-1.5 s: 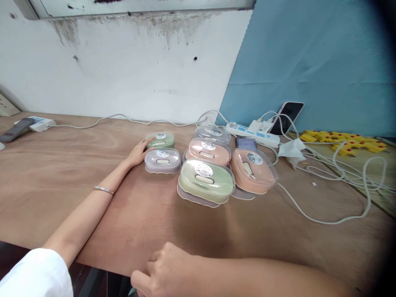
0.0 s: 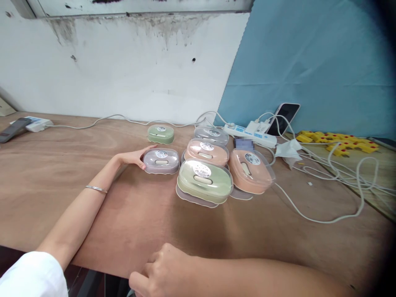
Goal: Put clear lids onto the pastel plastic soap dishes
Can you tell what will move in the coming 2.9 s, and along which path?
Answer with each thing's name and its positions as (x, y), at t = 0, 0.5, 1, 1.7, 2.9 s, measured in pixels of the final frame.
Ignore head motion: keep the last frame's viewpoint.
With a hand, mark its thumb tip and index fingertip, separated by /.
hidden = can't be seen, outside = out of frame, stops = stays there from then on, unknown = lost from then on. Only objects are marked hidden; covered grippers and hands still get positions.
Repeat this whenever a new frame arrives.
small lavender soap dish with clear lid: (161, 161) (165, 151) stops
left hand: (148, 169)/(159, 145) (153, 153)/(152, 140) (158, 158)/(154, 149) (159, 161)/(150, 141) (184, 195)/(187, 167)
right hand: outside/(144, 284) outside/(144, 283) (135, 296)/(143, 284) (137, 290)/(143, 283) (213, 198)/(236, 177)

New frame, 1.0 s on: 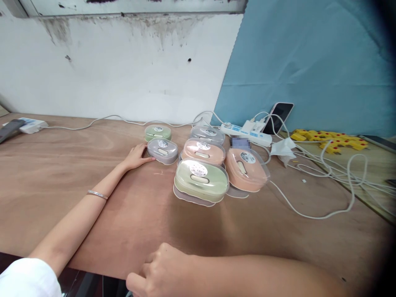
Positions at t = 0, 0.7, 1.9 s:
left hand: (156, 158)/(152, 149) (157, 161)/(148, 141) (181, 194)/(184, 166)
right hand: (133, 296)/(141, 284) (134, 290)/(140, 283) (209, 196)/(232, 176)

